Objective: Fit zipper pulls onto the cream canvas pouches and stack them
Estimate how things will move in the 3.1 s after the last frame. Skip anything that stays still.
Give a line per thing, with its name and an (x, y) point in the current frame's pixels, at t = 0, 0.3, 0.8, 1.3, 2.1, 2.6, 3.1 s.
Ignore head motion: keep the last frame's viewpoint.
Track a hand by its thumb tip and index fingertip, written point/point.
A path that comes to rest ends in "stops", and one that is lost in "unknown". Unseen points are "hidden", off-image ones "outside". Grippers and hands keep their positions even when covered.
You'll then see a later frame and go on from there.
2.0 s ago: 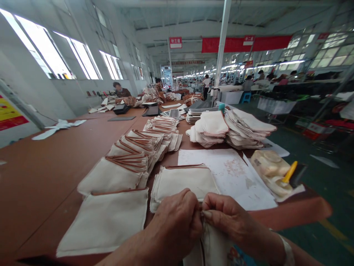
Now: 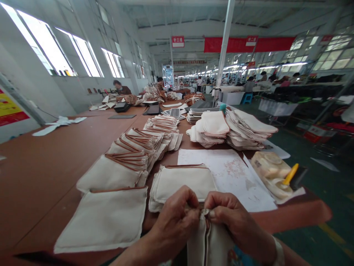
cream canvas pouch with brown zipper: (209, 244) (207, 246) (207, 245) (202, 248) (212, 260) (208, 261) (211, 256)
left hand: (194, 213)/(197, 213) (209, 219)/(204, 219) (198, 213)/(200, 220) (201, 197)/(201, 226) (208, 241)/(204, 240) (212, 227)/(204, 231) (196, 227)/(203, 233)
right hand: (211, 218)/(211, 220) (208, 216)/(213, 222) (205, 214)/(210, 221) (210, 219)/(210, 229) (215, 221)/(225, 240) (211, 223)/(221, 238) (210, 221)/(219, 237)

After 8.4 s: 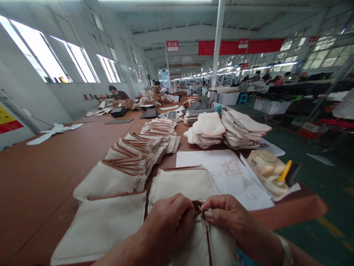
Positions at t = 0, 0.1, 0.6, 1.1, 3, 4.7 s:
cream canvas pouch with brown zipper: (206, 245) (206, 245) (208, 252) (203, 248) (204, 257) (206, 109)
left hand: (189, 213)/(192, 220) (191, 215)/(196, 220) (189, 217)/(191, 224) (193, 215)/(198, 221) (211, 229)/(200, 237) (184, 186)/(186, 177)
right hand: (203, 217)/(202, 221) (204, 216)/(201, 220) (200, 226)/(200, 231) (202, 222)/(204, 228) unknown

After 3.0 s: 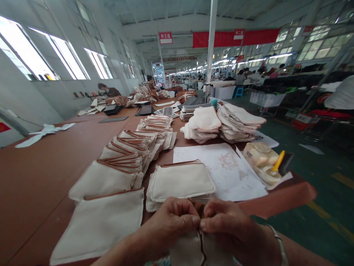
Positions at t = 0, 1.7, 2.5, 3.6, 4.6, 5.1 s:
cream canvas pouch with brown zipper: (199, 249) (201, 103) (205, 119) stops
cream canvas pouch with brown zipper: (181, 181) (181, 181) (183, 181) (160, 242) (174, 234) (176, 231)
left hand: (205, 223)/(195, 230) (180, 181)/(181, 172) (200, 168)/(198, 166) (172, 230)/(174, 220) (172, 217)/(176, 214) (178, 207)/(176, 210)

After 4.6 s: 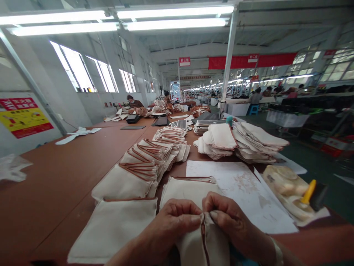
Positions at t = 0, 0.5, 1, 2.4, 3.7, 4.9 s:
cream canvas pouch with brown zipper: (204, 244) (206, 239) (207, 240) (216, 248) (211, 255) (221, 252)
left hand: (204, 225)/(203, 224) (206, 217)/(202, 221) (207, 221)/(203, 223) (201, 225)/(208, 232) (215, 220)/(208, 238) (218, 229)/(208, 240)
right hand: (209, 214)/(211, 220) (206, 218)/(212, 220) (207, 217)/(213, 224) (215, 222)/(218, 226) (222, 235)/(219, 245) (226, 222)/(226, 237)

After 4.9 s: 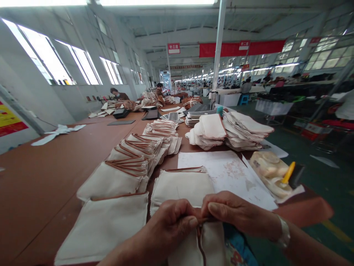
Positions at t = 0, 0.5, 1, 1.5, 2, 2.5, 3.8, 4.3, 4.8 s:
cream canvas pouch with brown zipper: (200, 246) (199, 236) (197, 231) (179, 256) (190, 250) (201, 248) (206, 259) (206, 254) (198, 235)
left hand: (201, 221)/(192, 232) (177, 224)/(166, 230) (158, 233)/(158, 230) (193, 248)/(186, 236) (197, 230)/(194, 235) (190, 222)/(189, 233) (208, 233)/(196, 248) (199, 217)/(191, 238) (190, 212)/(185, 225)
right hand: (207, 214)/(209, 227) (218, 204)/(221, 211) unknown

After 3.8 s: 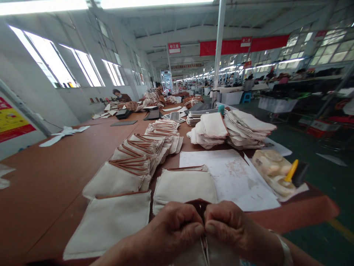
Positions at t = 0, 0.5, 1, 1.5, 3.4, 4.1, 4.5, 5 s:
cream canvas pouch with brown zipper: (205, 253) (204, 248) (197, 231) (189, 138) (211, 121) stops
cream canvas pouch with brown zipper: (185, 186) (185, 186) (185, 186) (185, 186) (211, 211) (191, 227) (189, 241) (195, 246)
left hand: (207, 229)/(196, 244) (198, 213)/(191, 234) (190, 210)/(185, 221) (168, 194)/(172, 185) (188, 200)/(195, 196) (186, 207)/(185, 209) (194, 227)/(191, 216) (199, 246)/(195, 236)
right hand: (207, 229)/(219, 239) (207, 225)/(215, 236) (204, 208)/(201, 205) (207, 127)/(206, 129) (196, 178)/(191, 172) (196, 212)/(193, 213) (198, 216)/(195, 220) (202, 222)/(201, 229)

